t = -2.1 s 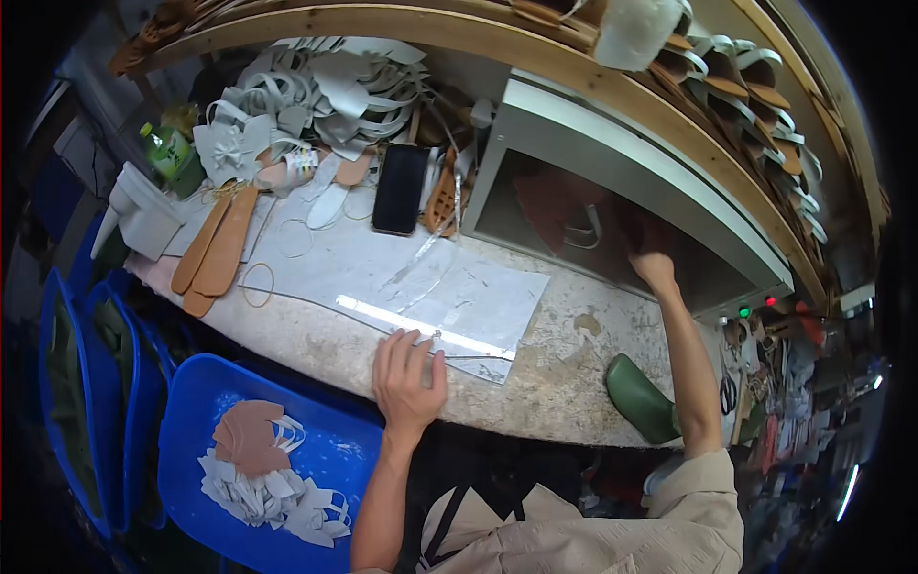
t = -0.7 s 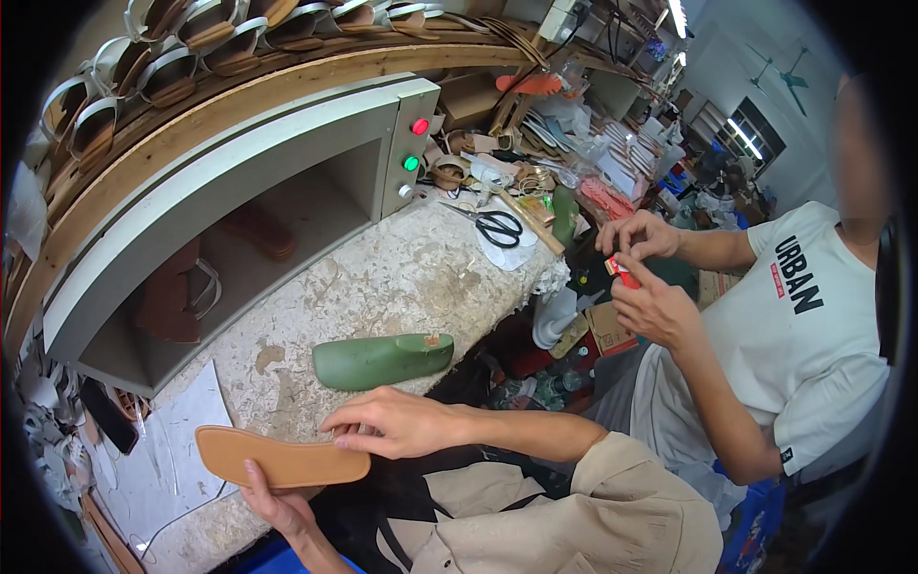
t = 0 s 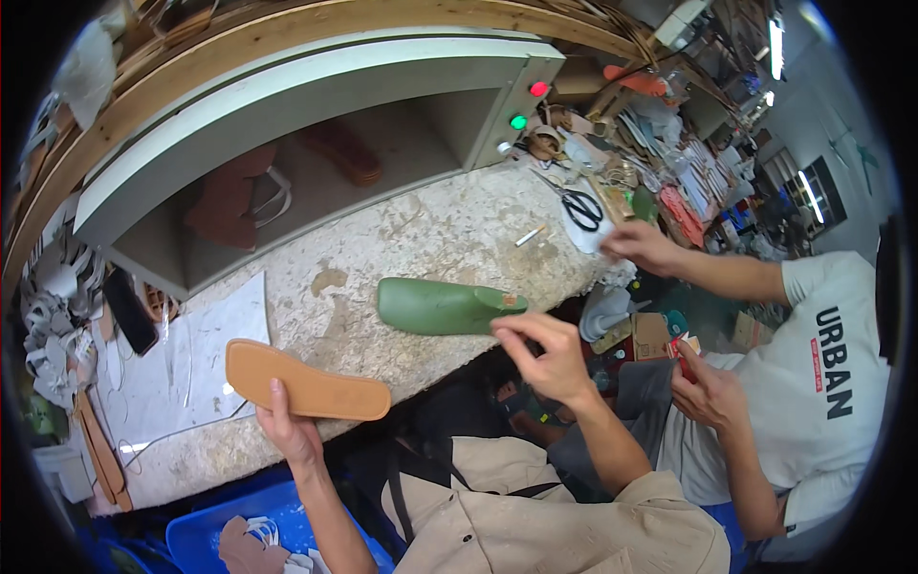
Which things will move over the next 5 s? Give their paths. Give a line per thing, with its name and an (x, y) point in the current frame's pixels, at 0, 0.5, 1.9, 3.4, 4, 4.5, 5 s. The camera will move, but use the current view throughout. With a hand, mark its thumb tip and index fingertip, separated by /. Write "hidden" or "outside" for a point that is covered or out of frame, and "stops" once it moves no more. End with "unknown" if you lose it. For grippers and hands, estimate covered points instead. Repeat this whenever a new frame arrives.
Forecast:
green plastic shoe last: (448, 306) (442, 302) (493, 400) (461, 458) (462, 459) (479, 485) (479, 474)
tan insole: (307, 383) (315, 376) (459, 387) hidden hidden hidden (437, 419)
white bow sandal upper with tan lining: (229, 205) (229, 205) (229, 205) (229, 205) (366, 270) (476, 402) (466, 458)
left hand: (273, 381)/(272, 363) (285, 373)/(296, 358) (324, 347)/(300, 324) (448, 441)/(439, 418) (454, 435)/(444, 415) (445, 444)/(437, 423) (454, 435)/(447, 415)
right hand: (503, 334)/(501, 323) (476, 328)/(471, 287) (509, 454)/(488, 413) (475, 491)/(472, 442) (325, 354)/(309, 312) (517, 363)/(502, 329) (465, 421)/(460, 405)

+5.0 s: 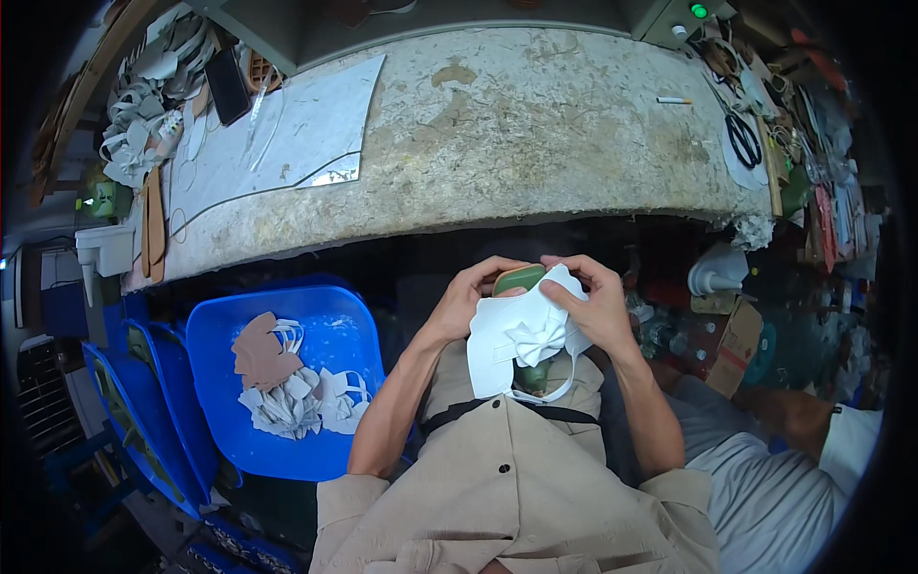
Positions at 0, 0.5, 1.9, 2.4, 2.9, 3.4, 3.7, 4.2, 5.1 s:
green plastic shoe last: (529, 352) (530, 354) (530, 358) (533, 355) (539, 352) (541, 353) (543, 357) (550, 357) (567, 361)
white bow sandal upper with tan lining: (525, 330) (519, 328) (528, 326) (527, 330) (530, 328) (532, 331) (536, 329) (546, 328) (573, 323)
left hand: (526, 295)/(528, 272) (511, 290)/(518, 268) (518, 307)/(520, 278) (522, 308)/(525, 281) (535, 304)/(535, 276) (507, 288)/(512, 289) (520, 281)/(524, 286) (540, 281)/(542, 292) (534, 337)/(538, 335)
right hand: (545, 284)/(548, 267) (540, 283)/(541, 265) (546, 272)/(537, 273) (546, 276)/(539, 275) (549, 294)/(546, 264) (555, 297)/(549, 271) (561, 300)/(555, 274) (570, 305)/(547, 273) (609, 303)/(589, 278)

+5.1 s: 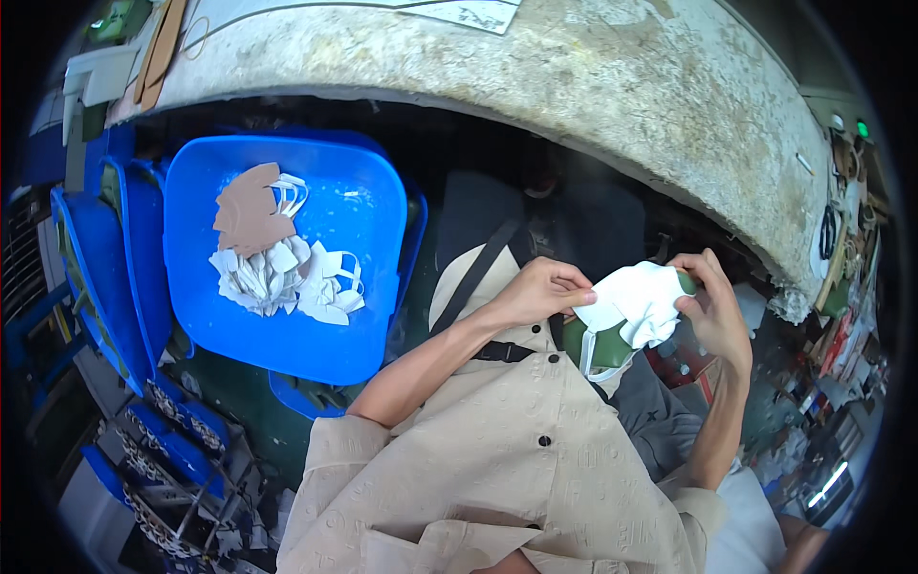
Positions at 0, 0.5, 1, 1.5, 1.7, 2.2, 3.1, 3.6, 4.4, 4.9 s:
green plastic shoe last: (617, 339) (617, 343) (621, 349) (627, 343) (626, 344) (625, 347) (561, 309) (510, 319) (518, 335) (531, 342)
white bow sandal upper with tan lining: (633, 301) (632, 309) (635, 317) (642, 316) (643, 317) (644, 321) (567, 272) (455, 265) (500, 290) (517, 302)
left hand: (593, 298)/(592, 296) (593, 309)/(593, 305) (601, 335)/(608, 295) (641, 343)/(640, 289) (648, 339)/(643, 308) (652, 337)/(658, 271) (568, 258)/(568, 231) (412, 244)/(437, 213) (466, 279)/(466, 245) (491, 306)/(499, 264)
right hand: (680, 302)/(675, 269) (679, 314)/(675, 283) (675, 317)/(675, 287) (673, 315)/(672, 284) (675, 322)/(669, 284) (675, 330)/(662, 289) (596, 317)/(597, 292) (547, 352)/(568, 298) (559, 349)/(561, 316) (566, 324)/(560, 325)

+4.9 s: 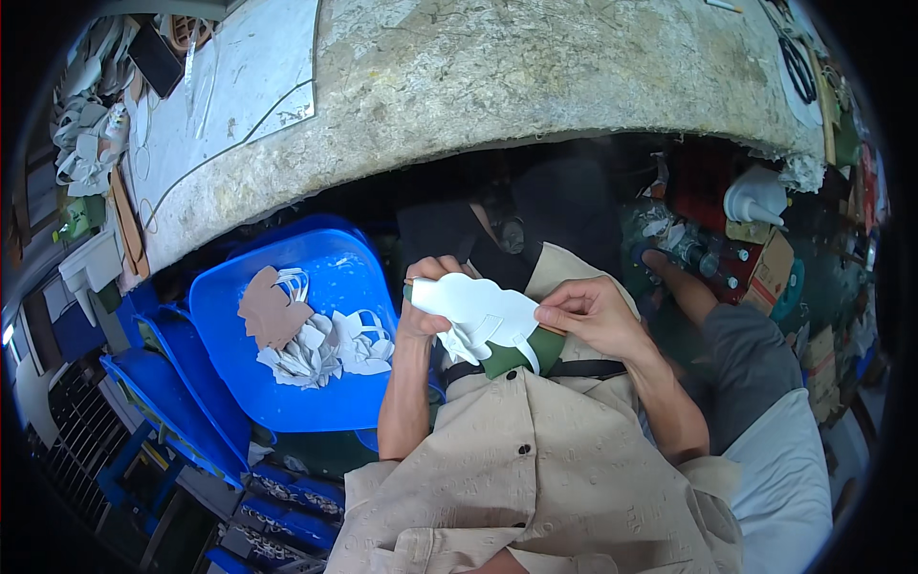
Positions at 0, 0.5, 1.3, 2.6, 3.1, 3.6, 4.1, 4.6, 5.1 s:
green plastic shoe last: (499, 347) (504, 345) (492, 324) (506, 330) (509, 332) (510, 300) (516, 312) (525, 333) (535, 346)
tan insole: hidden hidden (471, 291) (467, 274) (466, 277) (464, 280) (464, 295) (484, 332) (532, 320)
white bow sandal upper with tan lining: (476, 314) (496, 330) (502, 328) (504, 319) (494, 302) (530, 299) (533, 309) (548, 325) (571, 333)
left hand: (443, 332)/(444, 289) (473, 355)/(483, 308) (498, 354)/(509, 304) (493, 330)/(516, 281) (486, 306)/(494, 249) (510, 345)/(504, 256) (517, 333)/(490, 281) (529, 369)/(499, 326) (547, 395)/(497, 330)
right hand: (539, 314)/(539, 314) (541, 336)/(547, 323) (529, 337)/(528, 304) (533, 333)/(536, 301) (515, 386)/(541, 293) (535, 321)/(558, 253) (544, 322)/(564, 262) (549, 330)/(572, 268) (553, 332)/(587, 269)

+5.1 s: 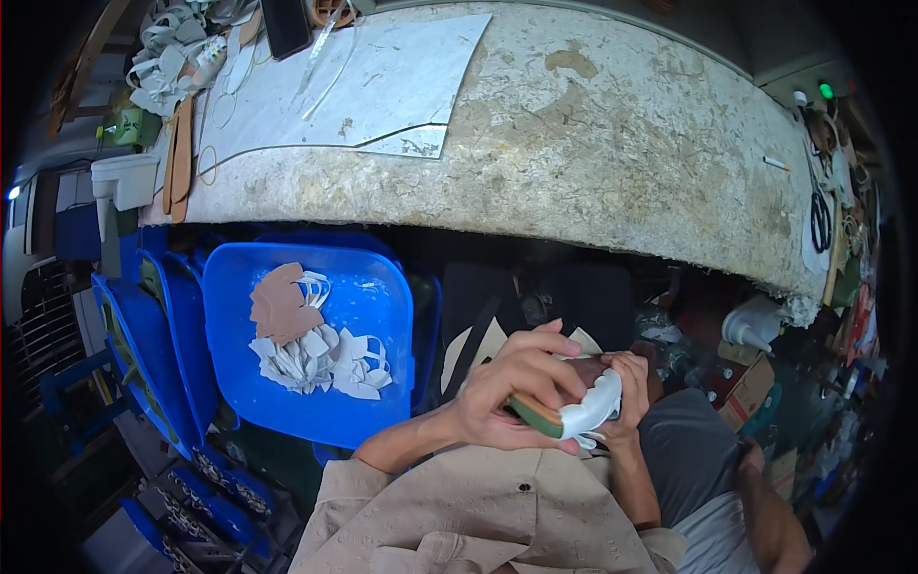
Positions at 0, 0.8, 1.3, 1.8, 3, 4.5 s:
green plastic shoe last: (559, 412) (570, 416) (560, 425) (550, 410) (521, 339) (642, 178)
tan insole: (562, 390) (579, 396) (573, 405) (560, 390) (427, 305) hidden
white bow sandal upper with tan lining: (591, 408) (607, 419) (600, 430) (584, 415) (438, 285) hidden
left hand: (567, 451)/(554, 392) (565, 444)/(539, 372) (552, 440)/(530, 389) (541, 427)/(524, 355) (354, 290)/(411, 224) (537, 175)/(524, 137)
right hand: (565, 405)/(610, 360) (606, 385)/(634, 368) (605, 388)/(629, 379) (582, 390)/(615, 361) (543, 401)/(552, 348) unknown

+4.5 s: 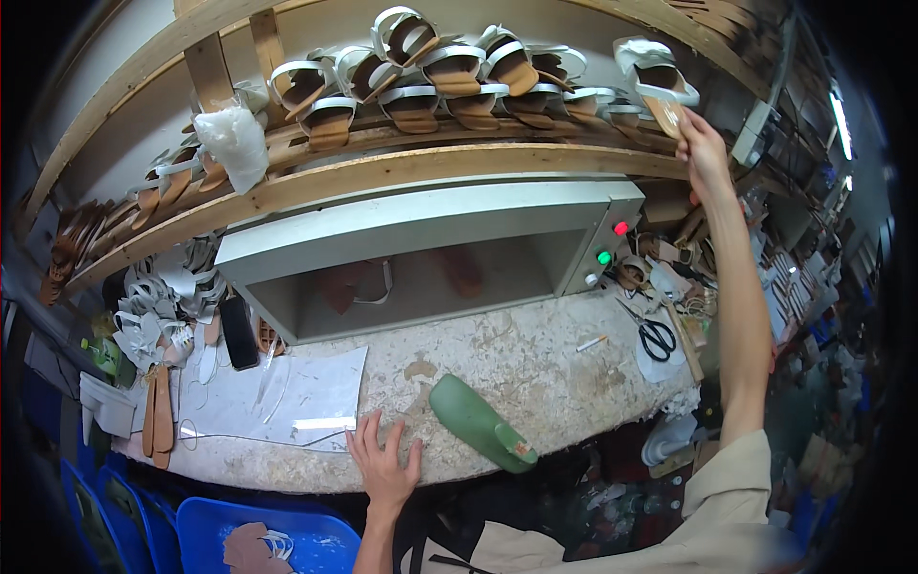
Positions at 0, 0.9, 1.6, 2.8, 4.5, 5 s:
green plastic shoe last: (480, 422) (480, 422) (480, 422) (493, 508) (557, 513) (550, 506)
tan insole: (462, 270) (459, 269) (446, 306) (462, 502) (526, 503) (516, 497)
white bow sandal upper with tan lining: (351, 284) (351, 284) (351, 284) (351, 284) (410, 429) (406, 428)
left hand: (415, 445)/(400, 425) (404, 450)/(396, 433) (410, 451)/(390, 426) (445, 502)/(486, 483) (400, 492)/(382, 469) (259, 568)/(242, 569)
right hand: (680, 115)/(672, 109) (452, 282)/(461, 259) (487, 316)/(470, 320) (499, 550)/(507, 505) (533, 554)/(533, 532) (533, 541)/(536, 518)

